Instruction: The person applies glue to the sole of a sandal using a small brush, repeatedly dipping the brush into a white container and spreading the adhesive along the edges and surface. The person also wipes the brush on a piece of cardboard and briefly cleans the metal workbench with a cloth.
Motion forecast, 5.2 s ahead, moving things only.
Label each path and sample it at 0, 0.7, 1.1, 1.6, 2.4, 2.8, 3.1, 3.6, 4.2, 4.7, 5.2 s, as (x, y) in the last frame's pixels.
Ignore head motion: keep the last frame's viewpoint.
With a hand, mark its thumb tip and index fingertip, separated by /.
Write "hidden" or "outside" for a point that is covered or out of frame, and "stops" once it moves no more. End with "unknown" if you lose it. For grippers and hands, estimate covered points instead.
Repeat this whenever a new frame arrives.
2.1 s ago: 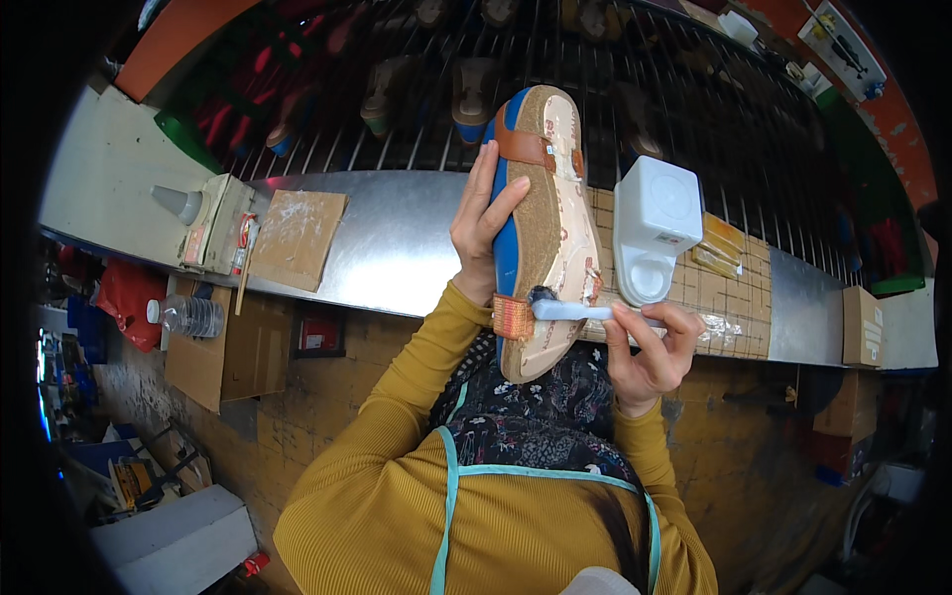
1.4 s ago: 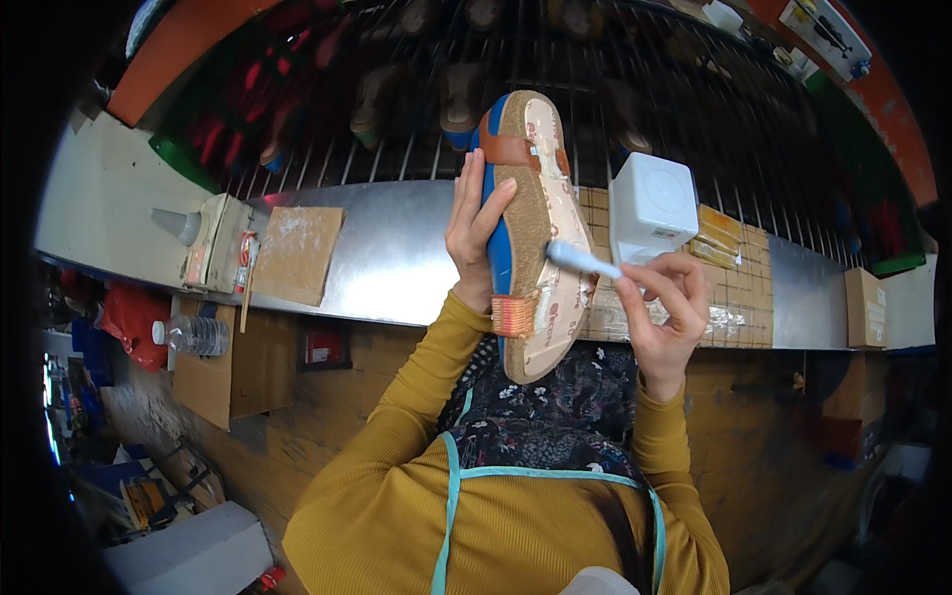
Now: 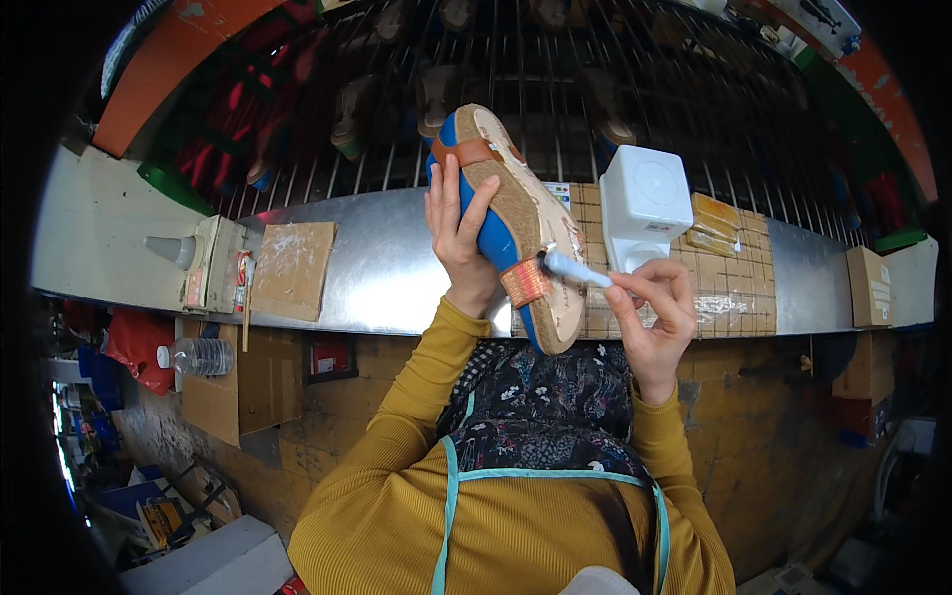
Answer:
cork-edged sandal with brown straps on a blue last: (513, 226) (501, 217) (493, 219) (503, 212) (518, 211) (512, 223) (503, 232) (505, 247) (473, 240) (428, 296) (471, 278)
light blue toothbrush with black bristles: (595, 277) (598, 300) (595, 302) (593, 316) (585, 308) (573, 324) (567, 328) (574, 321) (611, 337) (670, 284) (661, 295)
left hand: (526, 219)/(498, 178) (513, 207)/(486, 170) (505, 209)/(480, 174) (520, 202)/(472, 161) (538, 211)/(491, 155) (532, 234)/(499, 154) (518, 239)/(503, 158) (521, 242)/(511, 166) (458, 229)/(473, 168) (351, 282)/(453, 225) (408, 259)/(485, 240)
right hand: (609, 289)/(615, 274) (609, 312)/(614, 301) (606, 314)/(616, 301) (599, 328)/(615, 314) (592, 322)/(608, 303) (587, 333)/(599, 316) (584, 337)/(596, 320) (578, 330)/(597, 314) (622, 334)/(638, 325) (676, 291)/(680, 291) (668, 296)/(666, 301)

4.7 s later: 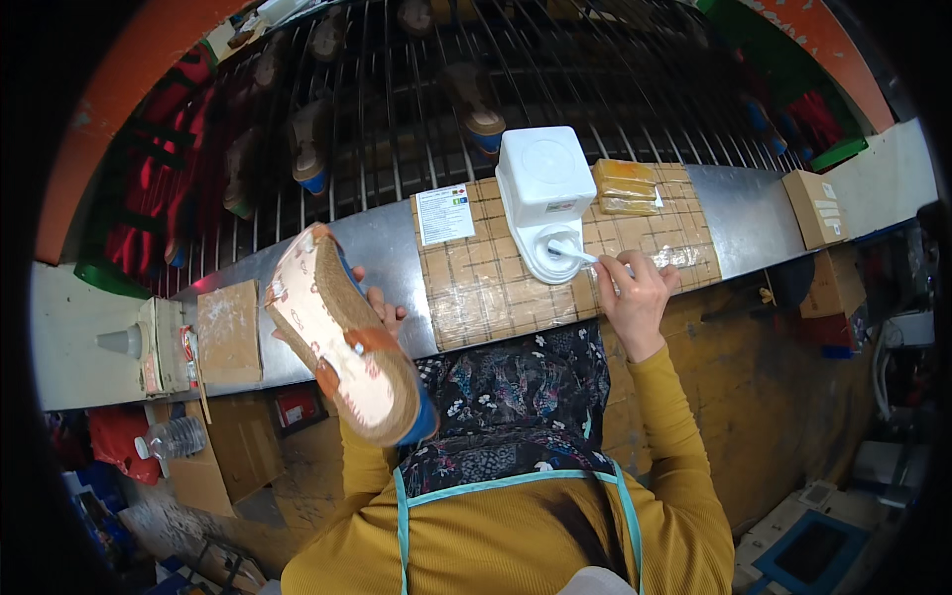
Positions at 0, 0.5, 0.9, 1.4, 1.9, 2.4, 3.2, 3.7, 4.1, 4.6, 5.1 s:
cork-edged sandal with brown straps on a blue last: (347, 335) (385, 306) (458, 286) (453, 295) (447, 295) (458, 294) (458, 301) (446, 289) (443, 285) (392, 287) (393, 284)
light blue toothbrush with black bristles: (592, 259) (586, 271) (518, 279) (495, 259) (496, 252) (506, 245) (505, 267) (500, 290) (507, 253) (482, 334) (473, 303)
left hand: (275, 339)/(352, 259) (320, 304)/(390, 264) (420, 311)/(450, 257) (440, 323)/(440, 267) (418, 317)/(444, 267) (434, 291)/(450, 254) (410, 273)/(458, 264) (391, 254)/(445, 234) (385, 250)/(445, 229) (336, 266)/(390, 241) (341, 271)/(388, 246)
right hand: (600, 264)/(604, 263) (594, 270)/(593, 276) (531, 290)/(537, 269) (509, 273)/(513, 254) (505, 264)/(510, 244) (522, 262)/(528, 244) (512, 280)/(517, 260) (510, 299)/(513, 281) (514, 263)/(520, 243) (494, 335)/(495, 321) (485, 316)/(489, 298)

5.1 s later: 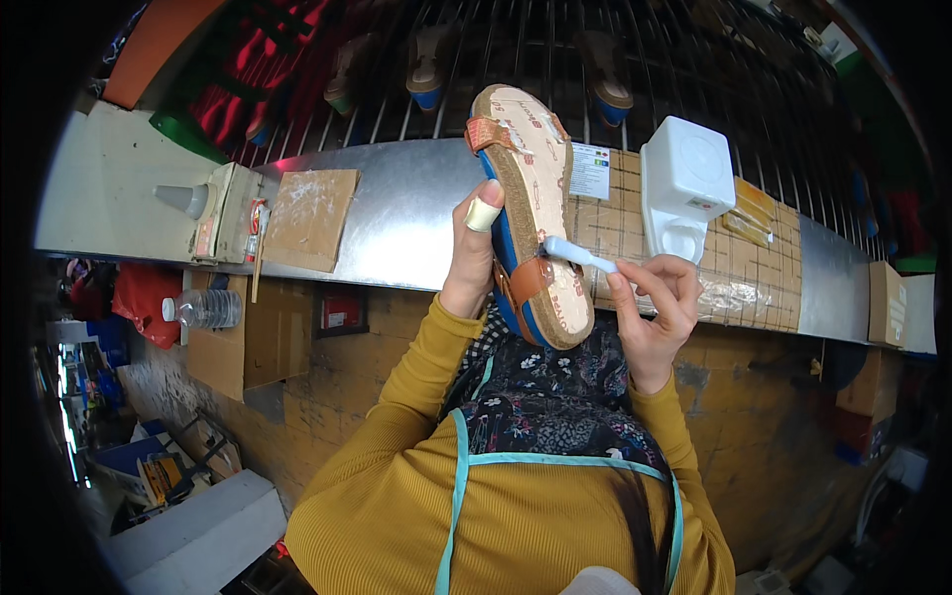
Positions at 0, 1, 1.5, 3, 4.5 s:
cork-edged sandal with brown straps on a blue last: (528, 216) (533, 206) (488, 181) (533, 179) (536, 194)
light blue toothbrush with black bristles: (601, 263) (607, 279) (607, 283) (593, 305) (599, 284)
left hand: (484, 183)/(529, 178) (495, 171)/(535, 167) (447, 164)/(483, 140) (466, 131)/(537, 126) (469, 148)/(543, 140)
right hand: (608, 280)/(619, 264) (613, 289)/(623, 273) (616, 295)/(624, 281) (607, 312)/(617, 294) (607, 298)/(621, 281)

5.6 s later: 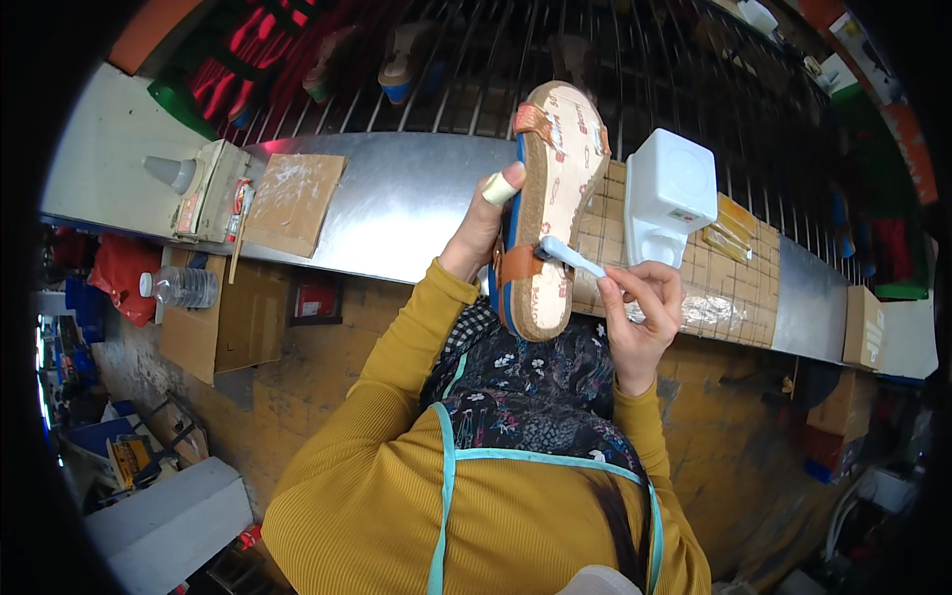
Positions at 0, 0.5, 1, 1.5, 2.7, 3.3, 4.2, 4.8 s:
cork-edged sandal with brown straps on a blue last: (549, 208) (556, 216) (538, 223) (522, 199) (708, 103) (695, 98) (675, 91) (675, 91)
light blue toothbrush with black bristles: (592, 268) (605, 245) (615, 248) (676, 253) (753, 146) (760, 216) (523, 234) (464, 161)
glue-stained cardboard piece: (293, 204) (293, 204) (293, 204) (293, 204) (293, 204) (301, 203) (418, 192) (428, 194)
left hand: (512, 160)/(550, 167) (525, 177)/(561, 192) (508, 199)/(555, 192) (473, 163)/(526, 163) (416, 206)/(471, 192) (267, 226)/(245, 235) (411, 270)/(379, 226) (446, 248)/(418, 215)
right hand: (598, 284)/(608, 270) (614, 260)/(624, 249) (631, 252)/(644, 239) (639, 273)/(641, 275) (718, 145)/(737, 142) (766, 237)/(733, 263) (537, 258)/(535, 235) (474, 199)/(471, 156)

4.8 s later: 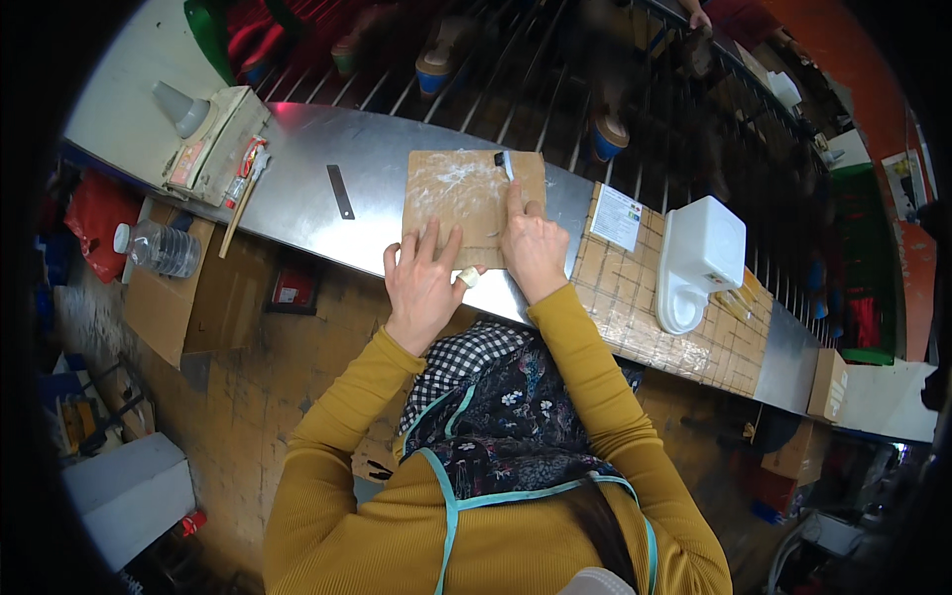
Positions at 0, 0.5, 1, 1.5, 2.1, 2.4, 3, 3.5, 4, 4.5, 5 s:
light blue toothbrush with black bristles: (510, 181) (536, 243) (536, 178) (554, 195) (553, 231) (567, 229) (550, 165) (599, 226) (579, 202) (586, 220) (595, 236)
glue-stained cardboard piece: (473, 208) (474, 203) (469, 205) (473, 201) (472, 201) (476, 200) (474, 205) (481, 238) (524, 228) (533, 231) (550, 243)
left hand: (478, 268)/(456, 228) (479, 266)/(455, 226) (483, 270)/(461, 229) (487, 269)/(464, 227) (489, 275)/(466, 236) (491, 272)/(472, 233) (492, 277)/(478, 233) (419, 294)/(457, 261) (453, 276)/(495, 239) (471, 272)/(510, 243) (481, 291)/(526, 257)
right hand: (512, 223)/(519, 178) (551, 265)/(551, 238) (546, 214)/(547, 174) (566, 226)/(567, 190) (563, 292)/(562, 228) (606, 263)/(576, 218) (553, 204)/(541, 200) (608, 236)/(599, 212) (581, 234)/(582, 207) (586, 257)/(574, 250) (594, 282)/(586, 270)

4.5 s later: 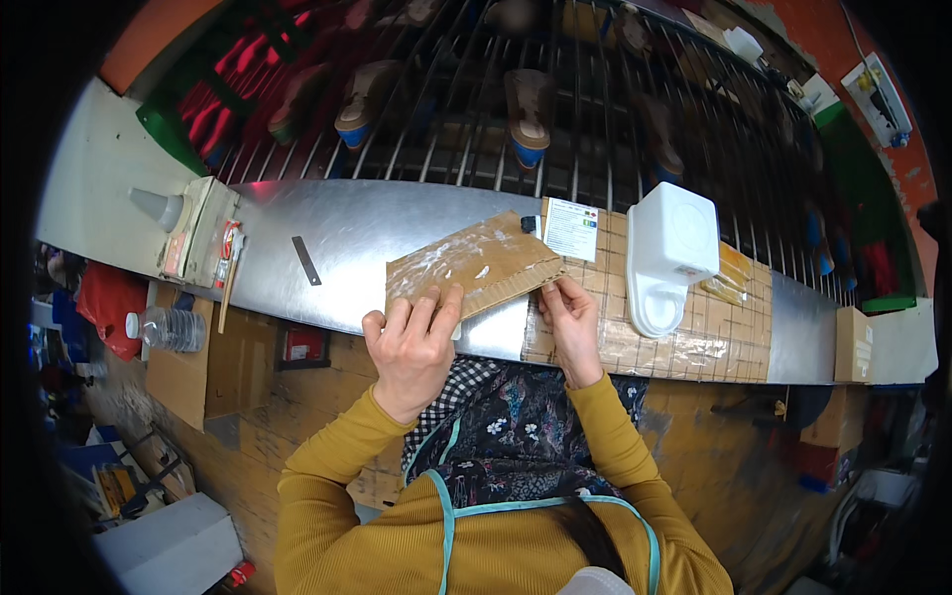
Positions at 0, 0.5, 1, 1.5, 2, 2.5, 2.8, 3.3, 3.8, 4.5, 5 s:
light blue toothbrush with black bristles: (538, 241) (550, 255) (575, 280) (532, 236) (577, 263) (532, 247) (550, 225) (571, 271) (558, 259) (513, 236) (548, 250)
glue-stained cardboard piece: (470, 271) (488, 279) (482, 262) (473, 272) (471, 256) (483, 296) (478, 274) (493, 278) (492, 284) (472, 288) (483, 280)
left hand: (425, 319)/(453, 286) (437, 336)/(470, 296) (429, 323)/(457, 283) (421, 339)/(449, 301) (429, 320)/(448, 279) (429, 343)/(461, 314) (416, 342)/(444, 304) (432, 346)/(464, 304) stops
right hand: (545, 278)/(533, 274) (557, 302)/(550, 290) (578, 298)/(569, 271) (542, 256)/(537, 234) (584, 276)/(564, 252) (557, 264)/(549, 246) (561, 246)/(551, 222) (580, 299)/(573, 272) (577, 280)/(567, 257) (529, 257)/(523, 234) (560, 262)/(545, 255)

